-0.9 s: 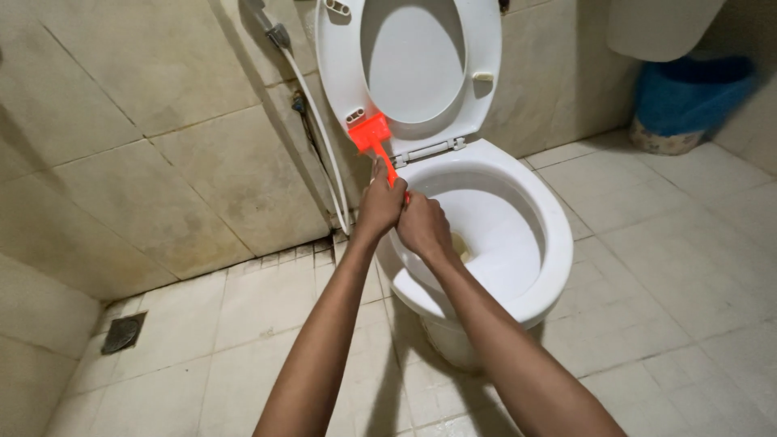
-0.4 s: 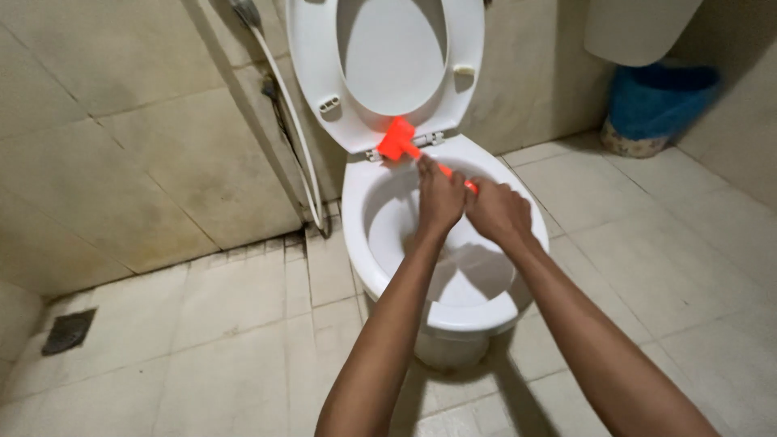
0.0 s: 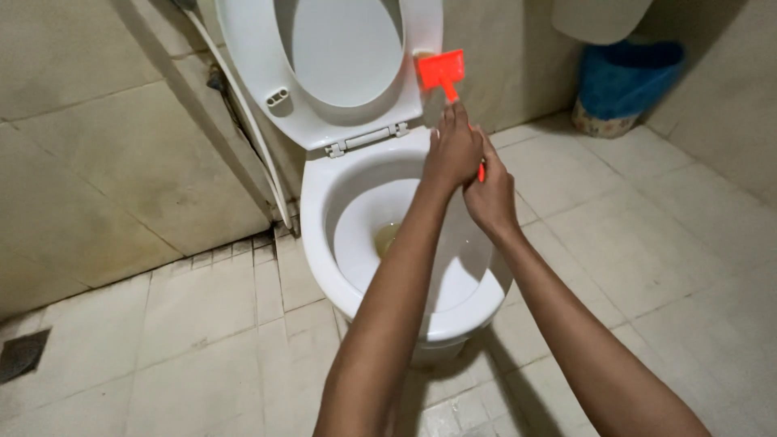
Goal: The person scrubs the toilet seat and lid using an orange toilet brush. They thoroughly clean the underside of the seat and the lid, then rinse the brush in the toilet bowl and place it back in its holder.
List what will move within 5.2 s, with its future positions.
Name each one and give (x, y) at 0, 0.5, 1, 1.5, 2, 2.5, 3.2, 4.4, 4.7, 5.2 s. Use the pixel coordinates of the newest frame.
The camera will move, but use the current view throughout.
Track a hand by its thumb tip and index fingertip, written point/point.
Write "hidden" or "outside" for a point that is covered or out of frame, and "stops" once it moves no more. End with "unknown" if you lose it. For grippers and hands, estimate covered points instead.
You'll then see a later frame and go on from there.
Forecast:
orange toilet brush: (454, 103) (438, 137) (452, 113) (395, 145) (270, 132) (244, 70) (239, 139) (145, 211) (148, 217) (178, 238)
left hand: (476, 130)/(454, 103) (456, 163)/(446, 131) (468, 149)/(458, 117) (412, 174)/(404, 144) (306, 161)/(289, 129) (285, 104)/(265, 65) (278, 162)/(257, 131) (188, 217)/(179, 198) (180, 218)/(173, 205) (201, 237)/(193, 227)
right hand: (471, 168)/(479, 125) (452, 205)/(452, 173) (454, 174)/(463, 152) (397, 200)/(401, 187) (298, 197)/(302, 157) (290, 151)/(284, 100) (281, 212)/(272, 162) (160, 245)/(153, 219) (167, 236)/(168, 221) (201, 233)/(197, 223)

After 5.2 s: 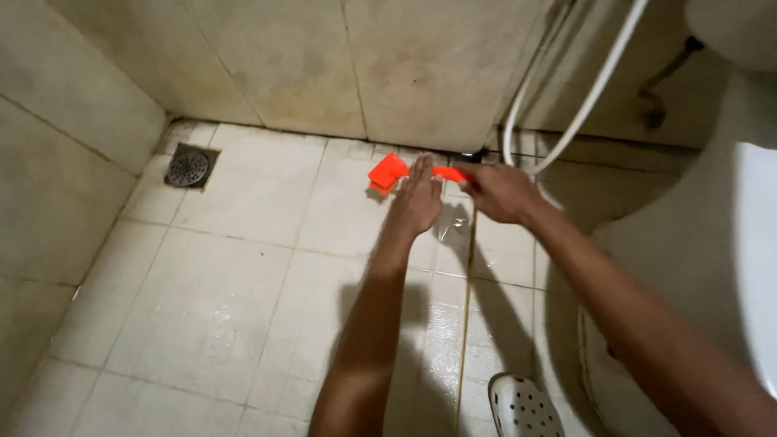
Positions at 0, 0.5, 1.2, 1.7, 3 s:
orange toilet brush: (419, 171) (424, 184) (431, 166) stops
left hand: (437, 178)/(425, 155) (431, 184)/(424, 166) (433, 174)/(426, 168) (438, 172)/(422, 150) (441, 167)/(407, 142)
right hand: (462, 186)/(454, 165) (461, 171)/(442, 168) (447, 145)/(428, 144) (435, 157)/(420, 133) (426, 151)/(410, 113)

